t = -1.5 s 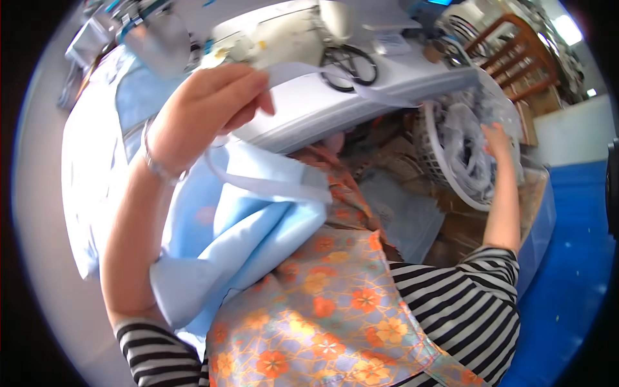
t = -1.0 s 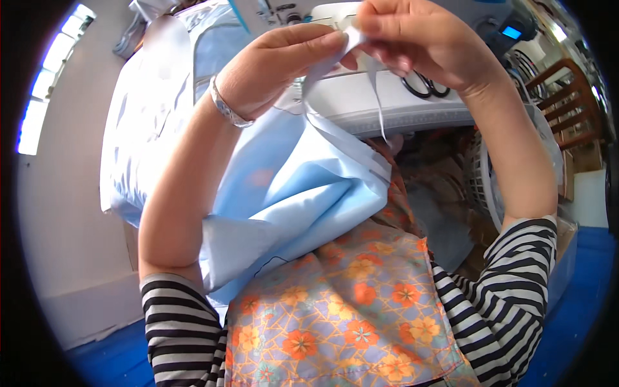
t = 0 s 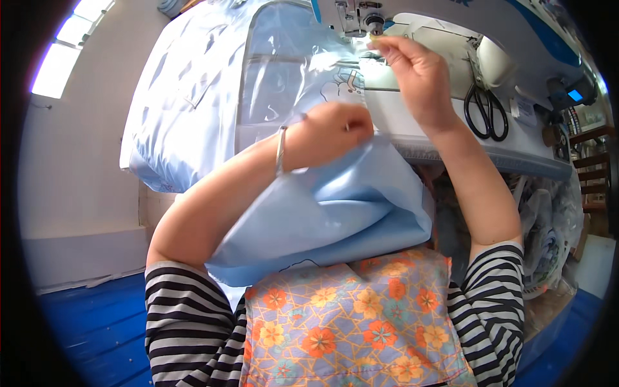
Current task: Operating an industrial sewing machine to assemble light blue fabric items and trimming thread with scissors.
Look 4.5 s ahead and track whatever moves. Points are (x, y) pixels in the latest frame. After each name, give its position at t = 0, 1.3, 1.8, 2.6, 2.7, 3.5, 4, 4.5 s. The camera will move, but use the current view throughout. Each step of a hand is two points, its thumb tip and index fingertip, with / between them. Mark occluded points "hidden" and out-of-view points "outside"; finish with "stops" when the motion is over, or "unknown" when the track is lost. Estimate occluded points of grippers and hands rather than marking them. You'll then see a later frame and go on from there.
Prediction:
light blue fabric cover with bear print: (305, 179) (301, 168) (314, 169) (316, 161) (316, 160) (322, 160) stops
long pale lavender ribbon strap: (300, 60) (263, 72) (265, 75) (261, 71) (261, 71) (263, 70) (265, 69) (270, 63)
left hand: (366, 145)/(363, 148) (110, 97)/(108, 89) (338, 89)/(349, 78) (335, 86)/(349, 69) (335, 85)/(349, 68) (338, 85)/(351, 65) stops
right hand: (380, 55)/(374, 50) (352, 101)/(348, 94) (383, 125)/(368, 107) (368, 94)/(359, 78) (371, 89)/(360, 72) (376, 72)/(363, 58) (386, 82)/(375, 74) (394, 44)/(397, 38)

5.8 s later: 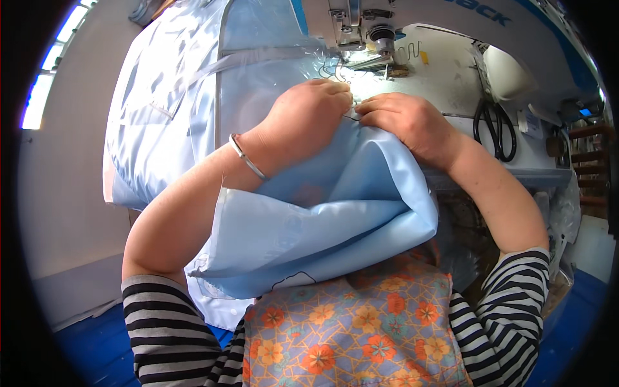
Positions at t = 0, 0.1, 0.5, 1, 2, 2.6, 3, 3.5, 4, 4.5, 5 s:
light blue fabric cover with bear print: (309, 174) (308, 172) (308, 170) (306, 169) (312, 182) (308, 187) (291, 190) (278, 192) (280, 179) (274, 181) (281, 187)
long pale lavender ribbon strap: (256, 56) (255, 55) (257, 55) (257, 52) (240, 45) (230, 51) (242, 59) hidden hidden hidden hidden
left hand: (335, 112)/(346, 99) (336, 114)/(346, 102) (335, 113)/(336, 93) (339, 109)/(340, 96) (337, 98)/(343, 93) (333, 130)/(344, 111) (226, 210)/(208, 185) (221, 108)/(212, 96) (312, 93)/(322, 83) (294, 83)/(308, 72) (317, 98)/(316, 98)
right hand: (381, 128)/(366, 120) (381, 129)/(368, 121) (380, 131)/(371, 124) (379, 121)/(370, 113) (378, 121)/(360, 111) (370, 120)/(349, 106) (376, 127)/(358, 111) (369, 146)/(361, 133) (368, 143)/(340, 130) (367, 137)/(341, 122) (363, 130)/(334, 114)

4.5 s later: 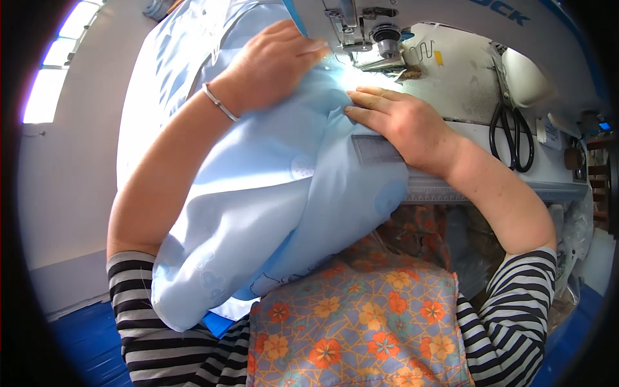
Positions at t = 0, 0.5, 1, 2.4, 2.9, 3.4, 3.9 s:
light blue fabric cover with bear print: (280, 160) (288, 167) (282, 153) (282, 167) (280, 163) (270, 176) (271, 186)
left hand: (310, 67)/(325, 58) (332, 84)/(331, 83) (336, 80)/(332, 67) (344, 95)/(341, 95) (340, 89)/(341, 87) (330, 109)/(327, 102) (336, 124)/(340, 116)
right hand: (378, 126)/(352, 109) (375, 119)/(347, 100) (373, 117)/(347, 97) (373, 130)/(353, 111) (365, 118)/(353, 101) (350, 153)/(333, 127) (368, 155)/(347, 137)

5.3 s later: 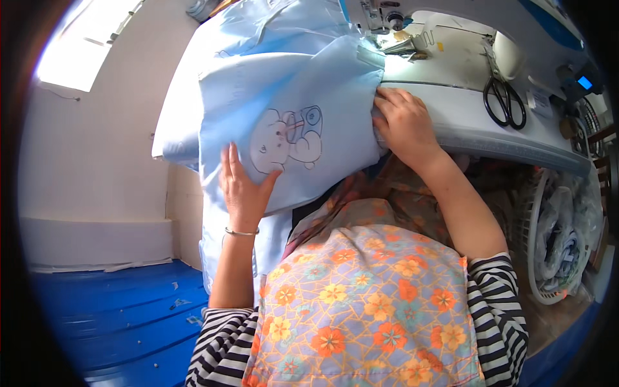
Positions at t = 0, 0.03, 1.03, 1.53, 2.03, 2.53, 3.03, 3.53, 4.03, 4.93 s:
light blue fabric cover with bear print: (285, 121) (283, 122) (262, 89) (269, 99) (315, 139) (319, 147) (309, 144) (310, 133) (315, 140) (322, 136)
left hand: (268, 160)/(254, 151) (262, 162)/(244, 157) outside (214, 26)/(215, 18) (253, 51)/(256, 37) (361, 98)/(351, 92) (343, 66)/(349, 44) (346, 45)/(342, 42) (372, 81)/(373, 75) (374, 88)/(375, 72)
right hand: (378, 118)/(375, 98) (378, 117)/(375, 97) (262, 125)/(249, 113) (275, 111)/(270, 97) (415, 147)/(408, 136) (417, 141)/(404, 116) (380, 189)/(372, 175) (364, 137)/(353, 114) (378, 144)/(364, 136) (400, 118)/(394, 115)

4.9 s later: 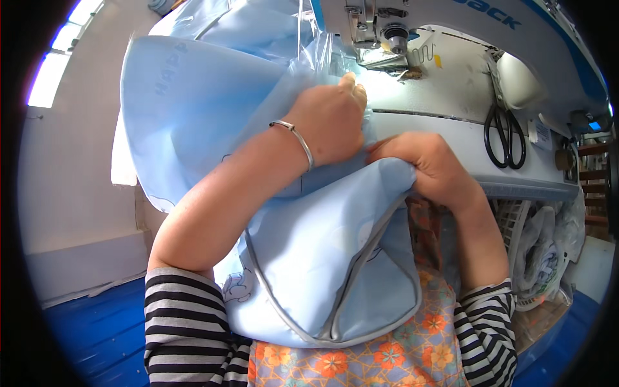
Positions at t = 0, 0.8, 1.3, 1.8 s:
light blue fabric cover with bear print: (290, 189) (298, 171) (296, 164) (293, 170)
left hand: (351, 117)/(352, 92) (350, 96)/(351, 93) (339, 75)/(342, 73) (354, 78)/(351, 77)
right hand: (387, 174)/(378, 163) (403, 135)/(386, 126) (384, 125)/(368, 106) (369, 107)/(357, 96)

